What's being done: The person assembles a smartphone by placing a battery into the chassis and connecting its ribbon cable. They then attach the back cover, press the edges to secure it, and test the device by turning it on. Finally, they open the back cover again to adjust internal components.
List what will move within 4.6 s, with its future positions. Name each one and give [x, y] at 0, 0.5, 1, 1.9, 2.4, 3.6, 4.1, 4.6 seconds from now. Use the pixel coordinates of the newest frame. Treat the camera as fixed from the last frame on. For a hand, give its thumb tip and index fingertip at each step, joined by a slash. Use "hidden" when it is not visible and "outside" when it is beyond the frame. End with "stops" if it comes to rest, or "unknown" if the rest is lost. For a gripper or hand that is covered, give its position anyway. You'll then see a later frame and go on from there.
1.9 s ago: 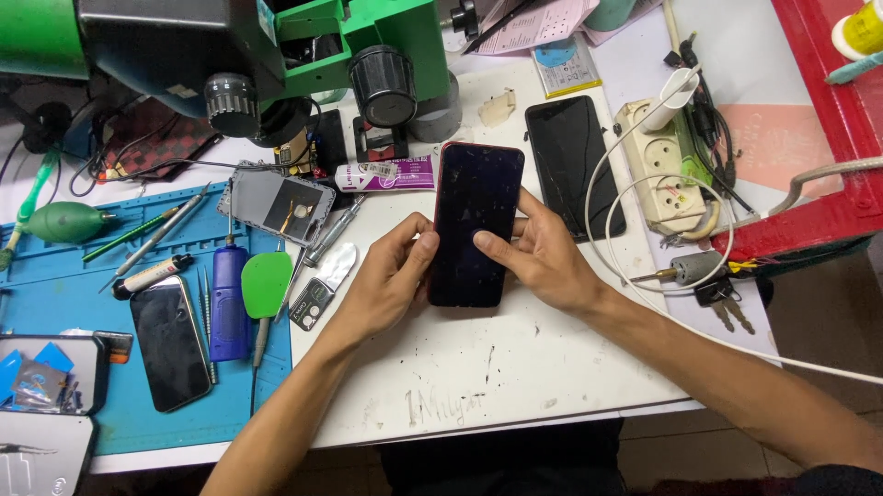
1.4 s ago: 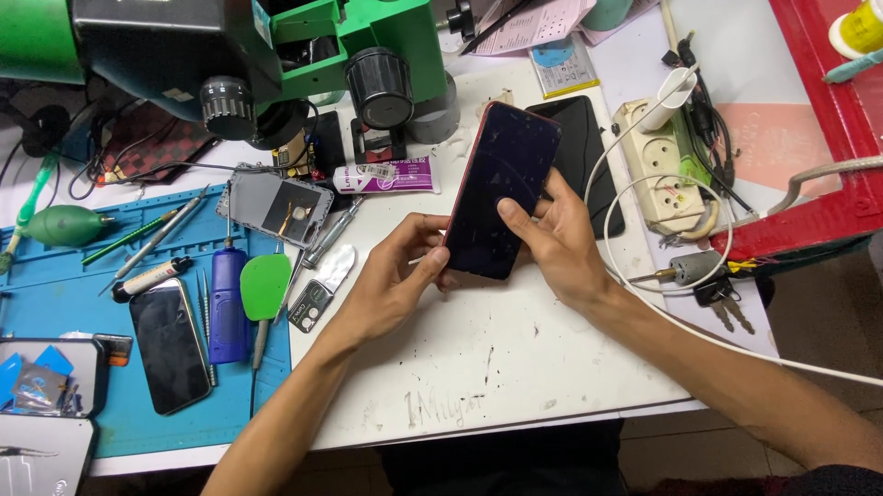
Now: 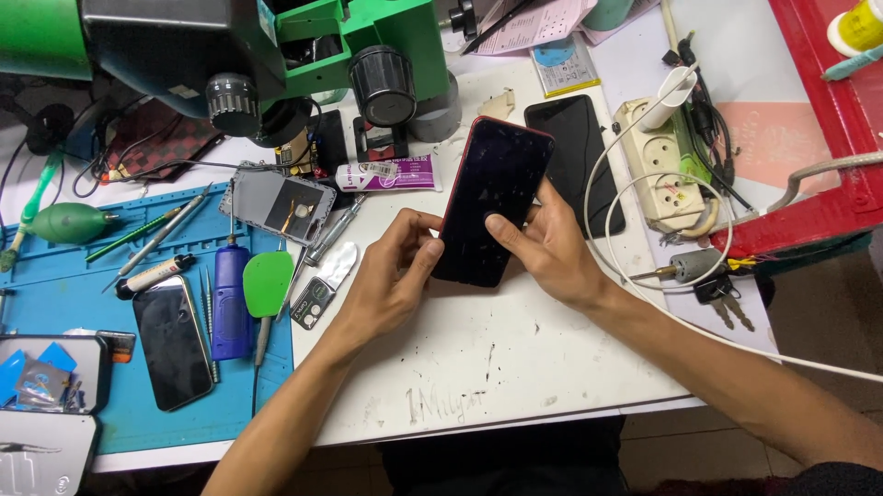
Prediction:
red smartphone: [491, 203] [508, 187] [478, 225] [466, 241] [460, 258] [465, 245] [468, 242] [475, 228]
left hand: [437, 239]/[447, 225] [441, 240]/[458, 201] [430, 238]/[441, 248] [427, 238]/[445, 271] [414, 226]/[433, 238] [426, 227]/[439, 230] [431, 235]/[442, 224] [438, 238]/[445, 207]
right hand: [488, 217]/[494, 182] [504, 197]/[509, 165] [478, 240]/[479, 210] [469, 252]/[463, 224] [462, 259]/[460, 243] [467, 250]/[465, 232] [464, 250]/[462, 227] [471, 235]/[471, 216]

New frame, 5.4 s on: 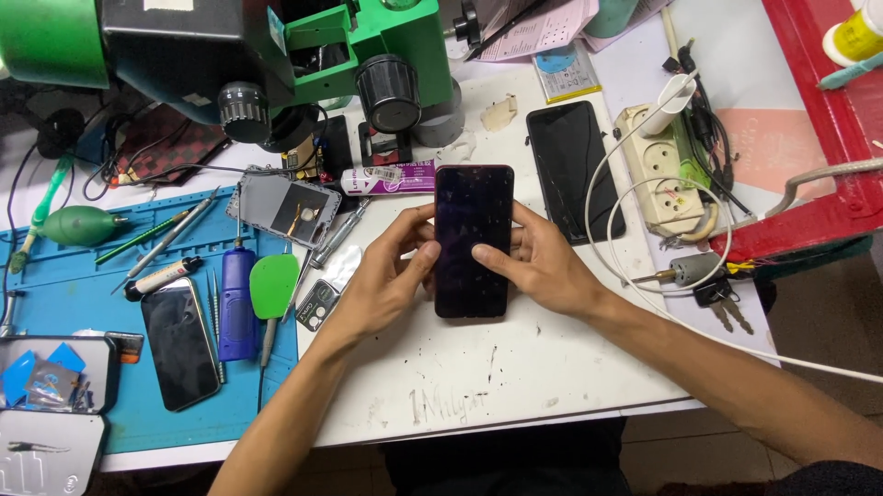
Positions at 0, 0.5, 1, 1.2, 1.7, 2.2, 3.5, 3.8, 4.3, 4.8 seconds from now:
red smartphone: [473, 241] [455, 290] [458, 299] [460, 300] [460, 304] [460, 303] [458, 299] stops
left hand: [438, 245]/[447, 207] [437, 238]/[441, 218] [439, 248]/[436, 231] [449, 258]/[438, 236] [456, 264]/[440, 235] [448, 254]/[443, 230] [424, 238]/[439, 227] [404, 235]/[425, 222] [409, 273]/[425, 226] [407, 253]/[417, 220]
right hand: [472, 246]/[472, 229] [456, 284]/[486, 285] [481, 251]/[488, 261] [484, 252]/[487, 262] [479, 249]/[490, 268] [471, 258]/[477, 258] [472, 248]/[460, 231] [482, 252]/[476, 230] [489, 278]/[473, 224] [487, 268]/[479, 232]

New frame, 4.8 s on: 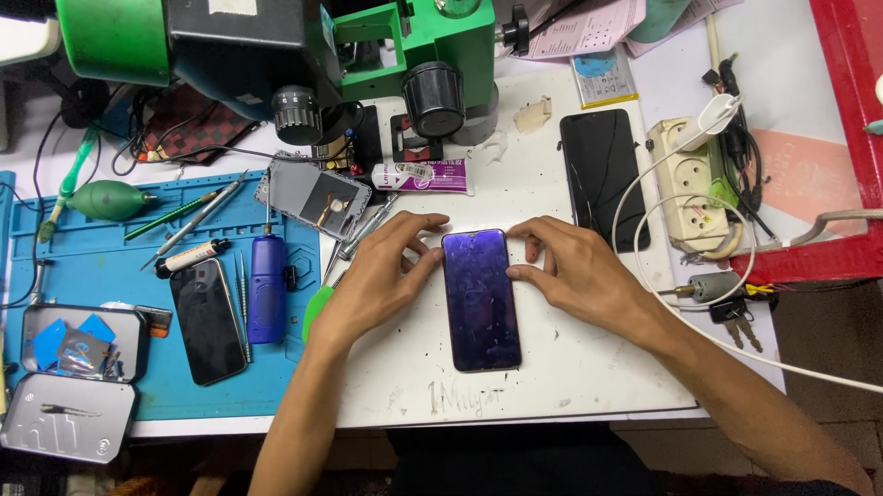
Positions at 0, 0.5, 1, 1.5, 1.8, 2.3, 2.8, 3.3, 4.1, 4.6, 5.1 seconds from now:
red smartphone: [481, 300] [478, 301] [474, 299] [486, 317] [484, 303] [486, 302] [485, 302] [483, 306] [496, 294] [500, 291] [502, 289]
slim metal pry tool: [370, 225] [370, 225] [370, 225] [370, 225] [370, 225] [370, 225] [370, 225] [382, 213] [419, 227] [453, 241] [465, 268]
left hand: [440, 256]/[451, 223] [446, 290]/[450, 239] [437, 252]/[443, 247] [467, 262]/[469, 241] [453, 249]/[453, 238] [455, 249]/[466, 232] [460, 243]/[467, 233] [387, 223]/[374, 216] [425, 231]/[420, 229] [450, 249]/[455, 245] [476, 269]/[478, 259]
right hand: [515, 274]/[509, 238] [453, 352]/[513, 269] [444, 332]/[504, 269] [507, 315]/[480, 328] [492, 293]/[483, 299] [510, 297]/[533, 320] [516, 275]/[531, 294] [472, 398]/[439, 321] [483, 375]/[457, 324] [489, 317]/[486, 272] [501, 266]/[492, 253]

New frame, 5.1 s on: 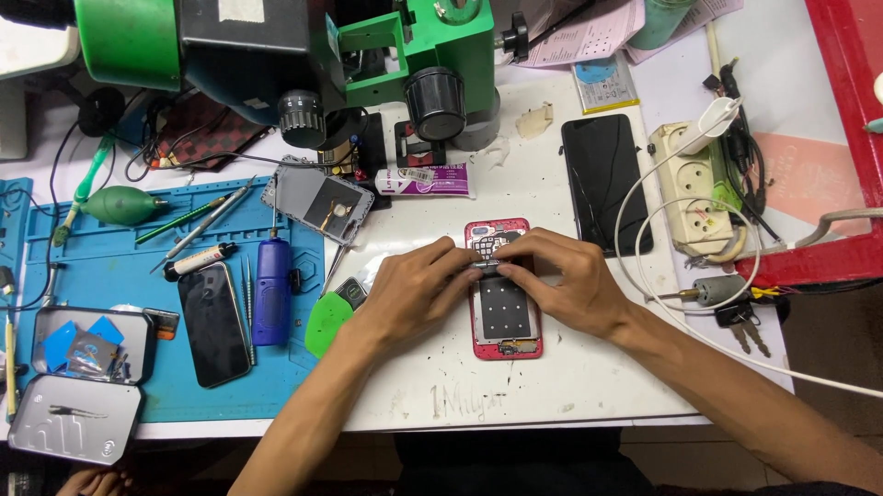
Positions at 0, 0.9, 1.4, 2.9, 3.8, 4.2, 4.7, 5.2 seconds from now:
red smartphone: [502, 289] [501, 288] [502, 289] [504, 260] [500, 250] stops
slim metal pry tool: [466, 270] [466, 270] [467, 269] [451, 255] [458, 252] stops
left hand: [476, 270]/[479, 260] [476, 273]/[477, 261] [476, 272]/[475, 262] [468, 251]/[475, 245] [470, 246]/[467, 240] stops
right hand: [501, 267]/[492, 253] [504, 268]/[495, 255] [503, 267]/[494, 251] [503, 243]/[496, 238] [497, 252]/[504, 237] stops

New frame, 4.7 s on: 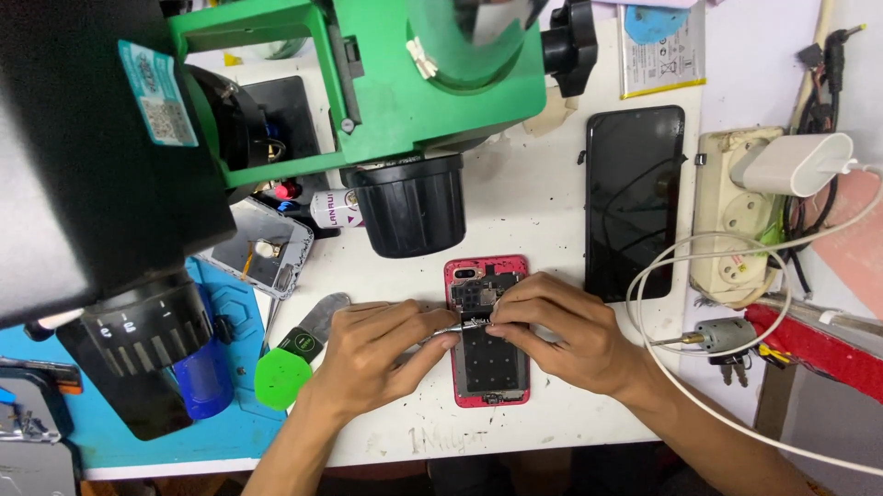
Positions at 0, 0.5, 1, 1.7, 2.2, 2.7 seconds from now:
red smartphone: [488, 331] [492, 333] [482, 338] [500, 387] [494, 383] [498, 413]
slim metal pry tool: [441, 332] [444, 335] [446, 342] [443, 376] [423, 369] [432, 408]
left hand: [454, 334]/[447, 326] [457, 338]/[452, 325] [456, 346]/[451, 336] [466, 371]/[465, 363] [449, 361]/[448, 355] [449, 409]/[444, 393]
right hand: [486, 329]/[496, 320] [491, 337]/[501, 327] [486, 337]/[496, 331] [502, 370]/[502, 368] [492, 355]/[493, 350] [489, 387]/[497, 387]

